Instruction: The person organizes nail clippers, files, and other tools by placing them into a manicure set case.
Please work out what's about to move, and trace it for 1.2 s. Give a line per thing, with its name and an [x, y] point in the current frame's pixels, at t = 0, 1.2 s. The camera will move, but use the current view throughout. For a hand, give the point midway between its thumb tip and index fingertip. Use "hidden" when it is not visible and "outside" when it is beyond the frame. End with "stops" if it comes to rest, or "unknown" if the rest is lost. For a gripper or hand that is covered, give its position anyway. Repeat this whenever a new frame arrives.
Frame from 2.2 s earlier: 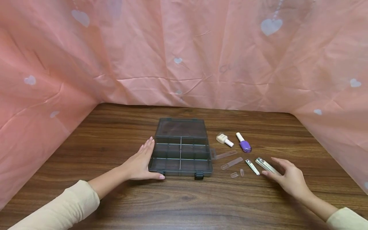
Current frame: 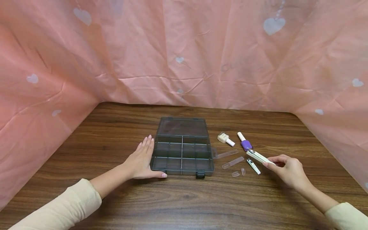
large silver nail clipper: [260, 158] [224, 146]
right hand: [269, 163] [232, 148]

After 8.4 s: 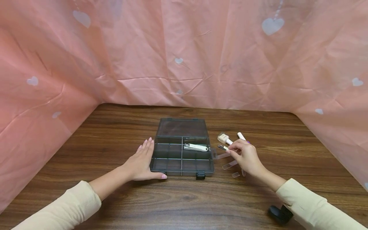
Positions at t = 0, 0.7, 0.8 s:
small silver nail clipper: [225, 148] [201, 145] [199, 145]
right hand: [231, 151] [208, 146] [206, 147]

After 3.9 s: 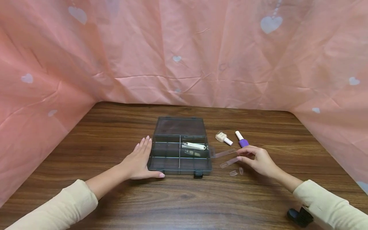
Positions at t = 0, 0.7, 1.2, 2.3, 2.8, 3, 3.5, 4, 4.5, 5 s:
clear glass nail file: [231, 162] [231, 161] [229, 161] [229, 160] [230, 154] [228, 150] [213, 153] [196, 155] [192, 156] [192, 159]
right hand: [240, 155] [241, 159] [242, 161] [241, 161] [244, 157] [241, 155] [227, 157] [211, 157] [206, 158] [205, 160]

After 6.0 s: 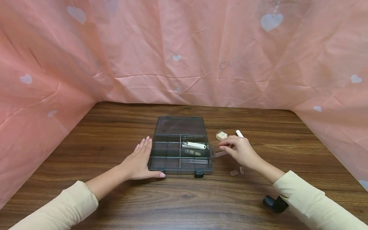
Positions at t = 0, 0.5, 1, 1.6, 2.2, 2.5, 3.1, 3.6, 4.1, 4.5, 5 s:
clear glass nail file: [222, 153] [222, 153] [225, 152] [224, 151] [225, 151] [226, 151] [225, 152] [227, 149] [227, 144] [223, 146] [217, 150]
purple nail polish bottle: [239, 134] [239, 134] [239, 134] [241, 139] stops
right hand: [223, 147] [235, 148] [236, 150] [237, 152] [238, 154] [239, 154] [239, 155] [241, 152] [240, 149] [238, 151] [231, 155]

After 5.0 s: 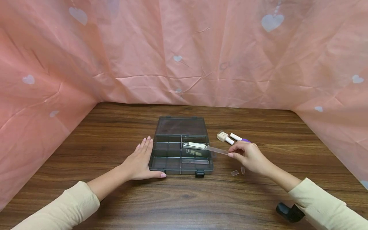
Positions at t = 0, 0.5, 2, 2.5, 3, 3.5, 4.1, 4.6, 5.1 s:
clear glass nail file: [218, 150] [205, 157] [196, 160] stops
clear false nail tip: [235, 172] [235, 172] [235, 172] [235, 172] [235, 172] [235, 172] [234, 172] [231, 166] [225, 155]
right hand: [232, 155] [220, 160] [209, 160] [230, 155] [238, 166] [240, 173] [239, 174] [236, 168] [230, 156]

